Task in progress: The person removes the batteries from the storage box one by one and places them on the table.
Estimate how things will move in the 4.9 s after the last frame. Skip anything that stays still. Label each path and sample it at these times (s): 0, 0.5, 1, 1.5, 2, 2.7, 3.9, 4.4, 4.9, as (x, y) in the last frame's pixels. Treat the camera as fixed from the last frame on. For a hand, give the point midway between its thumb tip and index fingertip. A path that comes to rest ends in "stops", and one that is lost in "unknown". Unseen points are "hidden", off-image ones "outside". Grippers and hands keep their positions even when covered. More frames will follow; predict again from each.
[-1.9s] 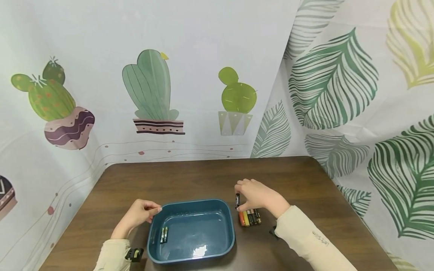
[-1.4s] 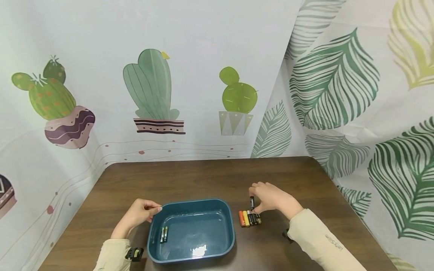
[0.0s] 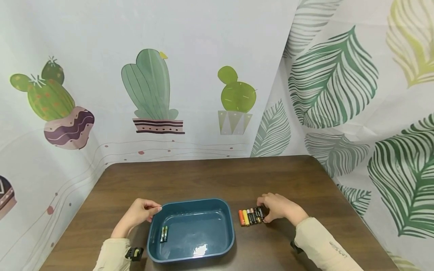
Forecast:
right hand: (263, 216) (263, 217) (258, 208) (233, 200) (200, 202) (173, 224) (164, 235) (166, 234) (168, 234)

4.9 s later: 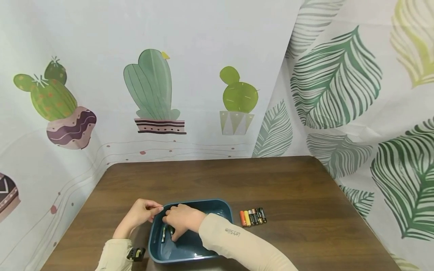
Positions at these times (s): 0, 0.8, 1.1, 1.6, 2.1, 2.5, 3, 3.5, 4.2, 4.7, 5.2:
green and silver battery: (171, 232) (179, 222) (186, 215) (199, 208) (214, 202) (226, 200) (239, 199) (253, 201) (266, 212) stops
right hand: (169, 234) (180, 227) (188, 219) (200, 212) (214, 206) (226, 204) (240, 202) (255, 204) (268, 215) stops

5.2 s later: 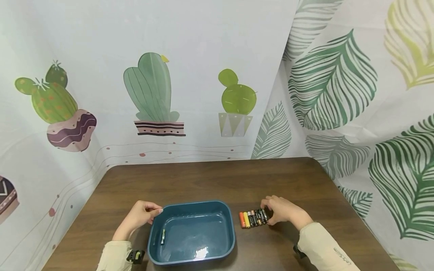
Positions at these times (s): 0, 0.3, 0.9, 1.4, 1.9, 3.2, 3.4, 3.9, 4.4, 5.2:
green battery: (163, 236) (163, 236) (163, 236) (163, 236) (163, 236) (163, 237) (163, 237) (164, 237) (168, 237) (173, 232)
right hand: (266, 219) (267, 218) (237, 199) (204, 200) (177, 216) (164, 239) (164, 239) (163, 237) (165, 239) (170, 234)

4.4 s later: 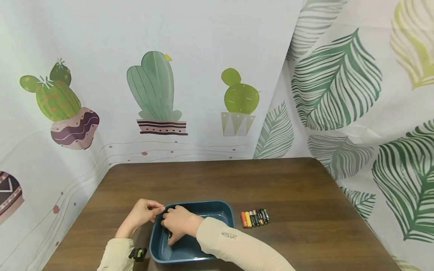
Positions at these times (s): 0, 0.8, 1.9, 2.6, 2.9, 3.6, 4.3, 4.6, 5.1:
green battery: (170, 236) (175, 231) (203, 208) (227, 198) (238, 196) (263, 202) (270, 213) stops
right hand: (167, 237) (172, 233) (203, 212) (228, 201) (239, 200) (265, 205) (271, 216) stops

